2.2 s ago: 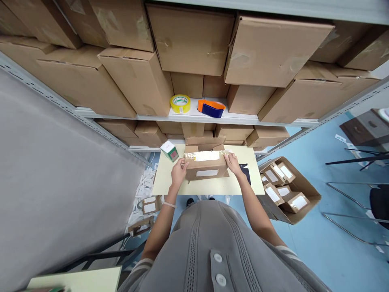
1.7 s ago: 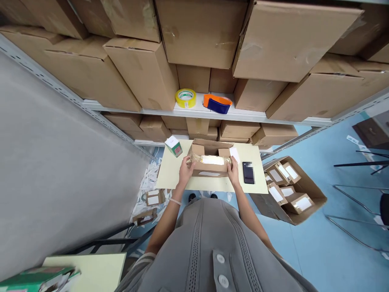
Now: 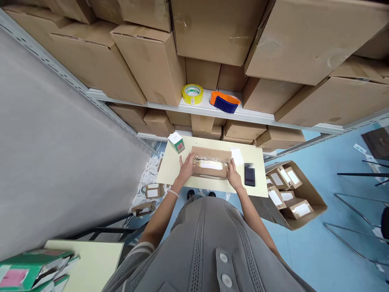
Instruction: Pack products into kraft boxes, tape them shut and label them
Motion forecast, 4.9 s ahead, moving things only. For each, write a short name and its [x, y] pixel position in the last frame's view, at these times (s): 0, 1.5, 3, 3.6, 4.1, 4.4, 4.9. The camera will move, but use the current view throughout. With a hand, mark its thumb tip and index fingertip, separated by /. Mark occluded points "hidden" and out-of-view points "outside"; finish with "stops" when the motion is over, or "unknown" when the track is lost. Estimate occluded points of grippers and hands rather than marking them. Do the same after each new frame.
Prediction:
orange and blue tape dispenser: [224, 102] [222, 109] hidden [220, 158] stops
left hand: [192, 165]/[196, 154] [206, 168]/[207, 158] [216, 160]/[215, 159] [189, 152]/[186, 153] [192, 154]/[191, 155] [192, 153]/[190, 151] [197, 151]/[198, 145]
right hand: [228, 169]/[227, 161] [223, 112]/[225, 108] unknown

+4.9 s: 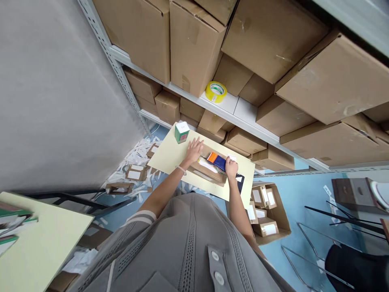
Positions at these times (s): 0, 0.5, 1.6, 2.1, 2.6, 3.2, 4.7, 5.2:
orange and blue tape dispenser: [218, 161] [222, 164] [238, 176] [250, 180] [233, 174] [232, 184] [237, 109] [240, 111]
right hand: [229, 158]/[225, 165] [231, 158]/[231, 167] [246, 171]/[245, 178] [256, 174]/[256, 183] [238, 167]/[240, 170] [238, 176]/[239, 179] [241, 111]/[242, 111] [237, 152]/[237, 155]

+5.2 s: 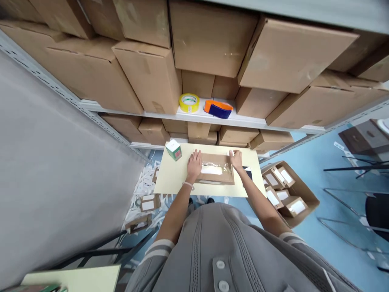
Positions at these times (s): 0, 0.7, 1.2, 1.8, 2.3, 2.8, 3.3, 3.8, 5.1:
left hand: [200, 160]/[200, 152] [195, 156]/[189, 154] [195, 155]/[195, 156] [191, 156]/[195, 162] [184, 158]/[195, 160] [180, 160]/[193, 160] [183, 163]/[194, 164] [192, 169]/[190, 165] [202, 176]/[197, 170]
right hand: [231, 149]/[232, 150] [229, 160]/[225, 162] [229, 159]/[226, 161] [243, 166]/[230, 166] [254, 167]/[242, 170] [253, 166]/[242, 170] [241, 168]/[236, 166] [250, 167]/[245, 169] [217, 182]/[215, 168]

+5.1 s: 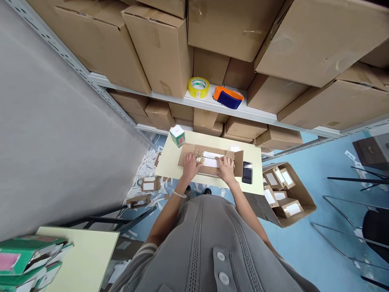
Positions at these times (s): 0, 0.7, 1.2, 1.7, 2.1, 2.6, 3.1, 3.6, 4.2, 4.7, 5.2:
left hand: [202, 164]/[199, 157] [199, 166]/[200, 162] [207, 170]/[200, 160] [200, 166]/[199, 167] [195, 173]/[199, 172] [193, 179]/[199, 179] [197, 148]/[203, 145] [200, 141]/[202, 142] [202, 144]/[203, 141] [200, 145]/[203, 144] [201, 144]/[202, 145]
right hand: [216, 171]/[216, 158] [219, 168]/[217, 166] [218, 168]/[216, 167] [217, 169]/[216, 171] [215, 168]/[215, 168] [221, 154]/[219, 143] [228, 146]/[226, 141] [228, 146]/[226, 143] stops

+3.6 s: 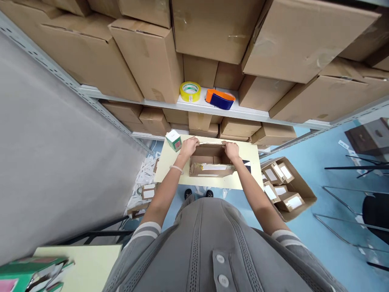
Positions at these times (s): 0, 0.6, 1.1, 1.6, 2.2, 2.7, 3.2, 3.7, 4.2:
left hand: [196, 144]/[199, 145] [199, 148]/[200, 143] [197, 148]/[199, 147] [198, 148]/[199, 148] [195, 146]/[200, 149] [197, 147]/[200, 150] [197, 146]/[200, 148] [195, 146]/[197, 141] [202, 164]/[202, 165]
right hand: [224, 146]/[222, 144] [225, 148]/[222, 144] [224, 147]/[221, 145] [224, 147]/[221, 145] [223, 147]/[221, 142] [222, 147]/[220, 145] [225, 145]/[223, 146] [225, 148]/[223, 143] [221, 158]/[220, 157]

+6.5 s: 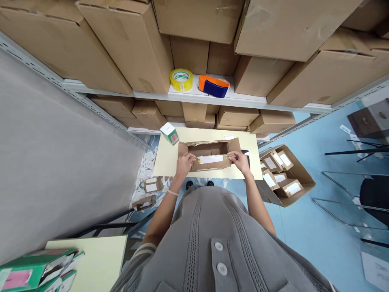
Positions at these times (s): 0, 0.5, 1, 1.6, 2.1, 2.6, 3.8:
kraft cardboard box with white labels: [210, 156] [208, 156] [207, 158] [207, 160] [206, 160] [205, 161] [170, 243]
left hand: [193, 159]/[196, 159] [195, 168]/[195, 170] [197, 178]/[200, 176] [200, 183]/[198, 169] [200, 183]/[199, 168] [199, 184]/[199, 168] [148, 289]/[128, 277]
right hand: [229, 158]/[227, 155] [231, 168]/[231, 167] [226, 172]/[224, 169] [226, 170]/[226, 160] [226, 163]/[229, 154] [226, 152]/[230, 145] [193, 210]/[194, 190]

